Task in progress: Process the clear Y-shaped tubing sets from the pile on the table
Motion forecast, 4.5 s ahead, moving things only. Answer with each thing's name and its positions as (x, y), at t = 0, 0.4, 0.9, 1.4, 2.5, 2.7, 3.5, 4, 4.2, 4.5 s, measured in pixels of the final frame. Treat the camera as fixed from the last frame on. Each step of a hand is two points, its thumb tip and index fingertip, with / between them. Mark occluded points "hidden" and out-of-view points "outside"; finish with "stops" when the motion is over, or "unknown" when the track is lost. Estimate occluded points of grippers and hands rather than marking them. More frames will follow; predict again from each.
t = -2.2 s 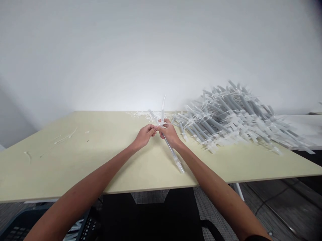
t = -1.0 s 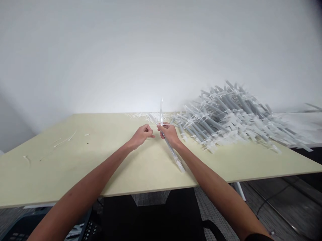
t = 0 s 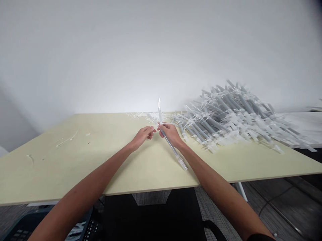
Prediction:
clear Y-shaped tubing set: (164, 133) (160, 133) (164, 133) (163, 133) (159, 134) (159, 134) (168, 123) (166, 126) (164, 128) (164, 128)
left hand: (153, 127)/(155, 133) (155, 126)/(155, 129) (153, 127)/(154, 136) (155, 129)/(154, 138) (154, 127)/(151, 134) (153, 128)/(151, 133) (147, 126)/(147, 124) (149, 129)/(147, 129) stops
right hand: (159, 125)/(158, 129) (156, 126)/(155, 131) (160, 123)/(158, 124) (158, 126)/(157, 128) (155, 130)/(153, 132) (155, 130)/(153, 132) (167, 119)/(164, 115) (163, 123)/(170, 114) (161, 124)/(162, 121) (162, 123)/(163, 121)

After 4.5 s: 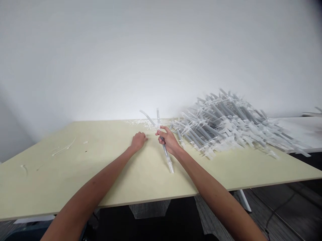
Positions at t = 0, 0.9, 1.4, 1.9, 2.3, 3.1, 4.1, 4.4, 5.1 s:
left hand: (147, 138)/(146, 138) (148, 134)/(149, 137) (147, 133)/(150, 135) (149, 135)/(152, 135) (151, 135)/(153, 136) (150, 134)/(152, 136) (152, 134)/(148, 140) (151, 132)/(150, 136) (152, 134)/(151, 138)
right hand: (159, 131)/(160, 128) (155, 136)/(158, 128) (161, 132)/(155, 132) (157, 131)/(155, 133) (156, 132)/(156, 135) (154, 135)/(154, 135) (156, 131)/(156, 134) (158, 130)/(155, 132) (156, 131)/(154, 135)

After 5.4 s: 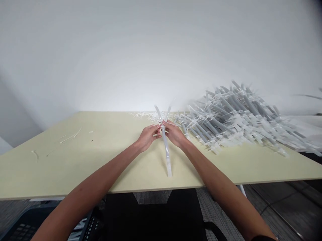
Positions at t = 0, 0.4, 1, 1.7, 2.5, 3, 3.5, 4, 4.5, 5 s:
clear Y-shaped tubing set: (164, 131) (160, 132) (159, 132) (159, 132) (161, 130) (176, 115) (174, 117) (179, 115) stops
left hand: (159, 126)/(161, 130) (160, 126)/(164, 131) (156, 124)/(156, 132) (155, 125)/(157, 133) (159, 128)/(161, 131) (154, 126)/(156, 124) unknown
right hand: (164, 122)/(162, 125) (162, 123)/(159, 125) (162, 124)/(160, 125) (161, 126)/(163, 128) (165, 122)/(162, 125) (179, 113)/(176, 112) (170, 119)/(169, 113) (175, 117)/(175, 112) stops

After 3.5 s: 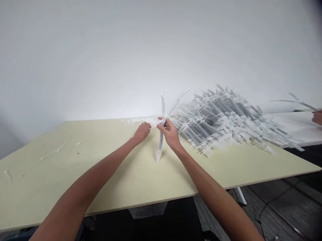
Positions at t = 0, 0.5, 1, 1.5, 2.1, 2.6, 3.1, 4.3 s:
clear Y-shaped tubing set: (163, 123) (169, 120) (169, 120) (169, 120) (169, 120) (162, 120) stops
right hand: (159, 125)/(158, 119) (165, 122)/(164, 117) (165, 122)/(165, 117) (165, 122)/(165, 118) (164, 122)/(165, 118) (156, 126)/(155, 124) (151, 131)/(153, 131) (152, 131)/(153, 131)

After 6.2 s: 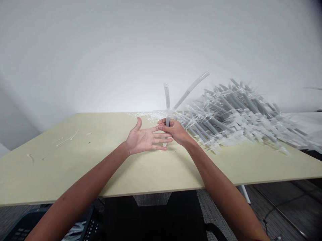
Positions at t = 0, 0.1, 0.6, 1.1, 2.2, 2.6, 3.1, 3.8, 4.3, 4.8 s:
white zip tie: hidden hidden hidden hidden hidden hidden hidden (147, 134) (150, 135) (152, 128)
left hand: (141, 117)/(167, 128) (141, 117)/(167, 127) (141, 117)/(166, 126) (143, 118)/(167, 126) (143, 118)/(166, 125) (144, 118)/(167, 127) (141, 116)/(165, 124) (141, 131)/(144, 127) (151, 137)/(151, 139) (147, 125)/(147, 126)
right hand: (161, 127)/(159, 123) (161, 127)/(159, 123) (160, 128)/(160, 125) (161, 127)/(160, 125) (162, 126)/(161, 121) (161, 127)/(162, 123) (163, 123)/(159, 120) (167, 119)/(162, 118) (169, 116)/(167, 116) (165, 121)/(162, 118)

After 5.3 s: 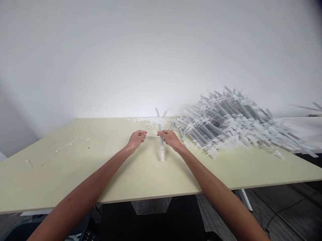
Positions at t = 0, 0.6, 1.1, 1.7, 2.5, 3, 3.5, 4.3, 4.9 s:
clear Y-shaped tubing set: (160, 129) (165, 118) (165, 117) (164, 118) (164, 117) (160, 117) (162, 117) (158, 117) (159, 119)
white zip tie: (152, 136) (156, 139) (156, 137) (157, 139) (157, 138) (155, 139) (155, 139) stops
left hand: (147, 135)/(147, 134) (153, 138)/(154, 137) (153, 137)/(155, 136) (160, 143)/(158, 136) (156, 139)/(156, 138) (154, 138)/(155, 139) (153, 138)/(155, 139) (155, 140)/(153, 142) (155, 139)/(153, 140)
right hand: (159, 131)/(158, 137) (159, 130)/(159, 133) (159, 133)/(160, 138) (158, 133)/(159, 138) (157, 131)/(156, 134) (155, 140)/(154, 136) (156, 140)/(155, 135) (154, 138)/(152, 137) (156, 132)/(153, 137)

